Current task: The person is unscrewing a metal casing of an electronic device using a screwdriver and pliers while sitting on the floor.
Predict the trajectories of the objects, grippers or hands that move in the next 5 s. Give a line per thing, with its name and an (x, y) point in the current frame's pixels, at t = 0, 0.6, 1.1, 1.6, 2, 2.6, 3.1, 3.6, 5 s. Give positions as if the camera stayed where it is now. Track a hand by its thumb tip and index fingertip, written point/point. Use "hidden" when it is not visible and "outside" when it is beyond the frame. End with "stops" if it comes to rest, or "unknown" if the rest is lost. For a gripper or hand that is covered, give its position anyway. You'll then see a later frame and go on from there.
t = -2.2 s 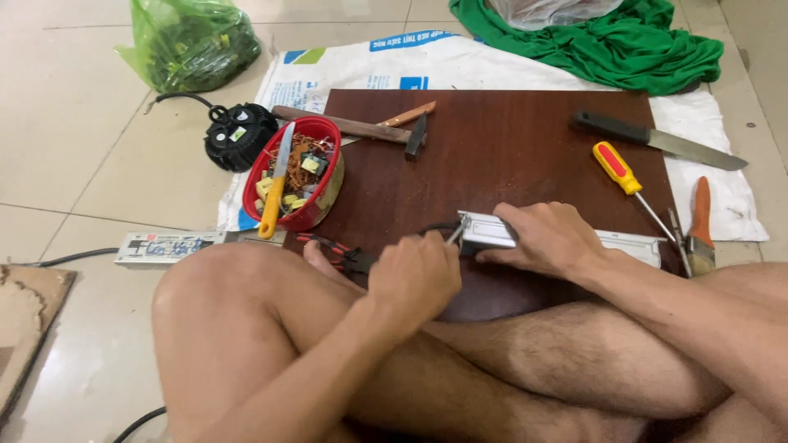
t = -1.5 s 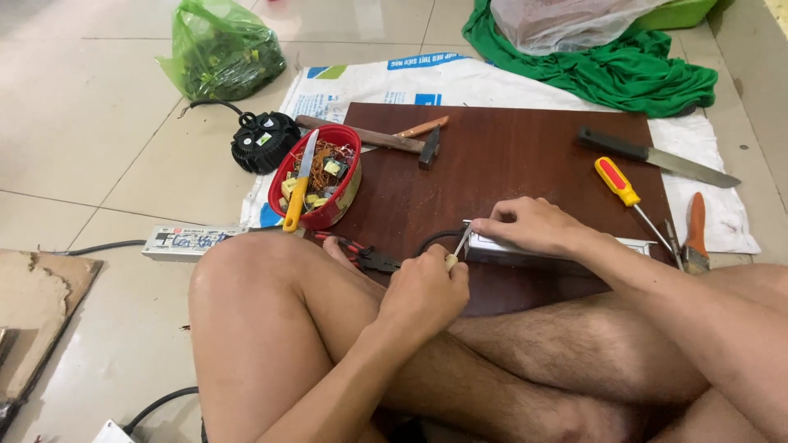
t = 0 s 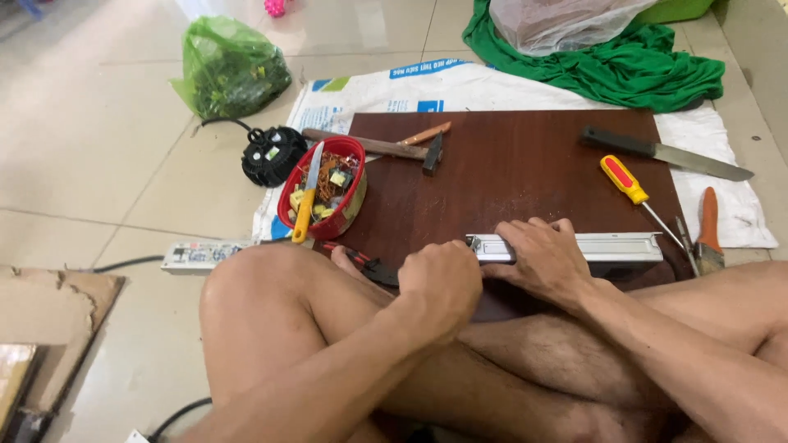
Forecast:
silver metal power supply casing: (564, 251) (570, 249) (569, 246) (570, 247) (574, 249) (575, 248) (573, 248) (573, 247) (548, 242)
cream-handled screwdriver: (458, 263) (461, 251) (464, 256) (469, 251) (471, 255) (468, 252) (466, 249) (476, 250) (447, 251)
left hand: (460, 264)/(450, 269) (477, 246)/(459, 264) (464, 258)/(454, 264) (486, 249)/(471, 266) (474, 267)/(463, 269) (485, 260)/(462, 265) (490, 253)/(463, 265) (488, 248)/(474, 266) (450, 254)/(433, 265)
right hand: (483, 273)/(503, 246) (485, 265)/(507, 239) (485, 263)/(505, 236) (489, 261)/(507, 231) (488, 258)/(508, 235) (490, 259)/(508, 229) (484, 257)/(508, 228) (494, 248)/(511, 227) (512, 260)/(524, 239)

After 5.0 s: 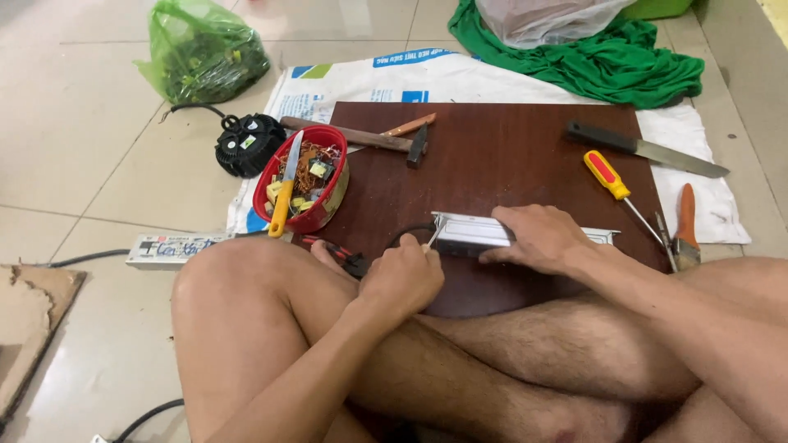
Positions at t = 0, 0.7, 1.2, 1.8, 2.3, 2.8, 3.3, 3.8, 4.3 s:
cream-handled screwdriver: (425, 249) (419, 253) (423, 251) (427, 253) (436, 252) (435, 248) (435, 253) (436, 246) (449, 243)
left hand: (428, 252)/(411, 263) (429, 257)/(411, 268) (437, 252)/(415, 267) (440, 258)/(414, 271) (448, 255)/(433, 274) (449, 235)/(447, 263) (446, 262)/(424, 272) (439, 262)/(424, 267) (476, 246)/(455, 264)
right hand: (489, 256)/(500, 235) (474, 261)/(493, 235) (468, 252)/(489, 234) (469, 254)/(490, 235) (470, 254)/(493, 234) (470, 251)/(495, 231) (468, 254)/(494, 233) (469, 249)/(496, 229) (472, 245)/(501, 224)

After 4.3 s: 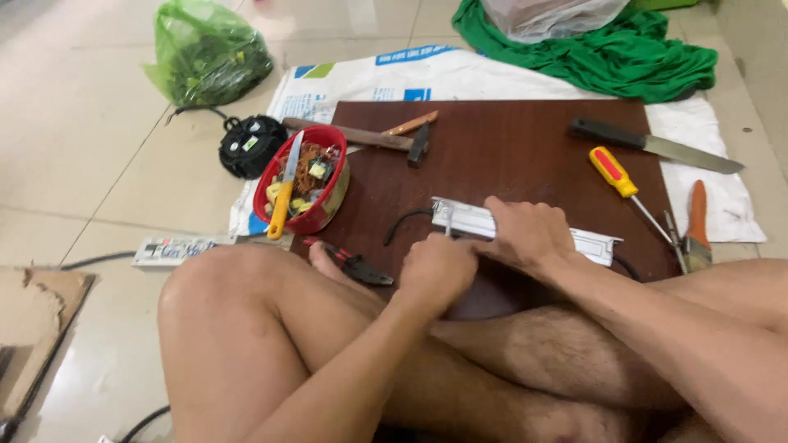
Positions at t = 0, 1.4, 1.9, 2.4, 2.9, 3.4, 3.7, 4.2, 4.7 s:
silver metal power supply casing: (523, 233) (524, 238) (522, 238) (524, 234) (523, 236) (523, 235) (524, 236) (527, 234) (526, 253)
cream-handled screwdriver: (446, 242) (437, 251) (438, 248) (444, 242) (448, 242) (450, 240) (447, 242) (446, 240) (438, 261)
left hand: (473, 246)/(452, 264) (444, 241)/(436, 268) (448, 250)/(429, 271) (455, 240)/(452, 269) (455, 218)/(466, 242) (472, 253)/(457, 271) (466, 251)/(447, 274) (459, 252)/(457, 267) (454, 272)/(443, 283)
right hand: (470, 245)/(500, 222) (474, 256)/(494, 231) (470, 250)/(494, 230) (476, 249)/(498, 226) (470, 251)/(500, 230) (474, 247)/(498, 225) (472, 247)/(498, 228) (479, 248)/(500, 224) (479, 265)/(499, 243)

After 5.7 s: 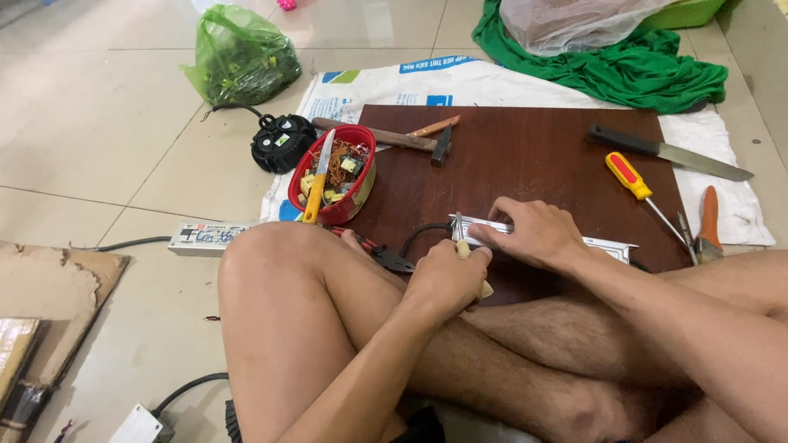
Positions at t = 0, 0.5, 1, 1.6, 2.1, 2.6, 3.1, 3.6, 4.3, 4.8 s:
cream-handled screwdriver: (464, 251) (456, 255) (446, 245) (462, 239) stops
left hand: (489, 258)/(463, 263) (463, 261)/(445, 262) (458, 250)/(444, 259) (467, 233)/(459, 257) (475, 237)/(460, 258) (476, 243)/(455, 262) (475, 229)/(472, 257) (473, 224)/(481, 251) (480, 233)/(463, 258) (475, 241)/(460, 260)
right hand: (477, 230)/(495, 228) (492, 211)/(508, 223) (487, 254)/(503, 236) (486, 243)/(504, 231) (490, 241)/(505, 231) (489, 241)/(503, 227) (490, 240)/(506, 228) (490, 237)/(506, 226) (493, 234)/(510, 225) (493, 242)/(507, 228)

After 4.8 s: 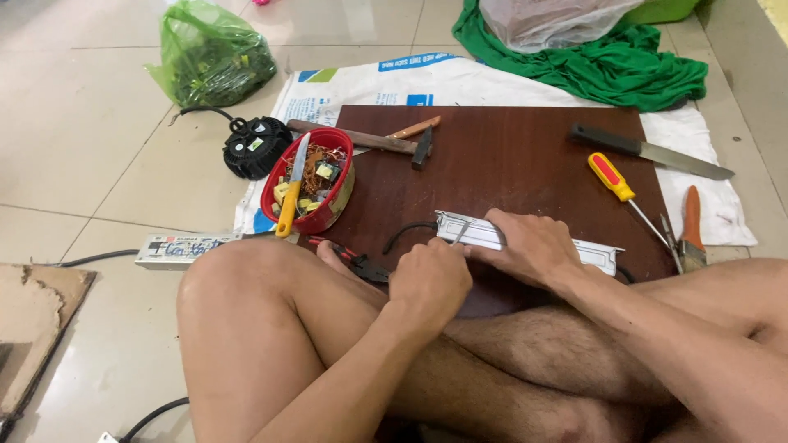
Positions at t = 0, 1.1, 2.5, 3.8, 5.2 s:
cream-handled screwdriver: (451, 247) (464, 244) (476, 247) (478, 244) (443, 243)
left hand: (459, 251)/(444, 271) (461, 231)/(471, 259) (488, 248)/(476, 276) (484, 258)/(473, 274) (464, 252)/(448, 255)
right hand: (478, 250)/(493, 236) (482, 249)/(497, 232) (488, 251)/(507, 233) (497, 246)/(507, 230) (464, 216)/(478, 222)

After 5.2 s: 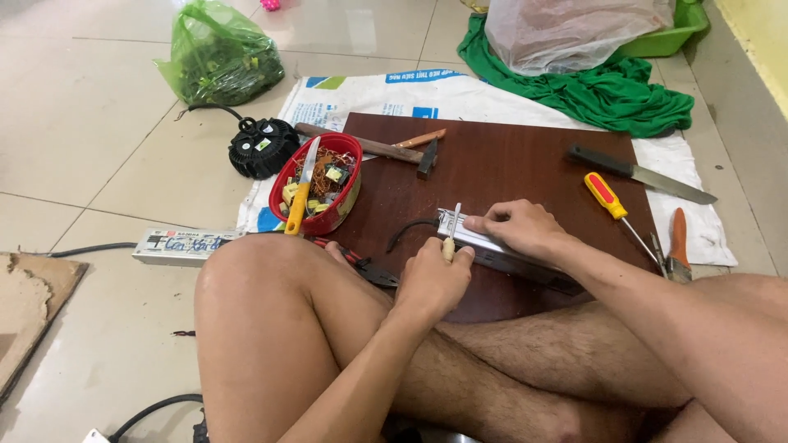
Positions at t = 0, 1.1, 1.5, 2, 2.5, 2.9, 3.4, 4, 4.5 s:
cream-handled screwdriver: (448, 247) (441, 256) (441, 249) (454, 248) (456, 243) (454, 249) (465, 244) stops
left hand: (469, 256)/(451, 260) (447, 260)/(430, 272) (445, 256)/(427, 265) (461, 247)/(454, 274) (465, 236)/(462, 261) (457, 259)/(440, 273) (477, 263)/(473, 295) (475, 231)/(479, 254) (476, 249)/(470, 270)
right hand: (468, 224)/(480, 231) (495, 268)/(505, 247) (494, 270)/(506, 247) (492, 262)/(506, 243) (488, 258)/(505, 238) (488, 259)/(505, 241) (489, 258)/(509, 236) (487, 259)/(507, 239) (489, 246)/(510, 237)

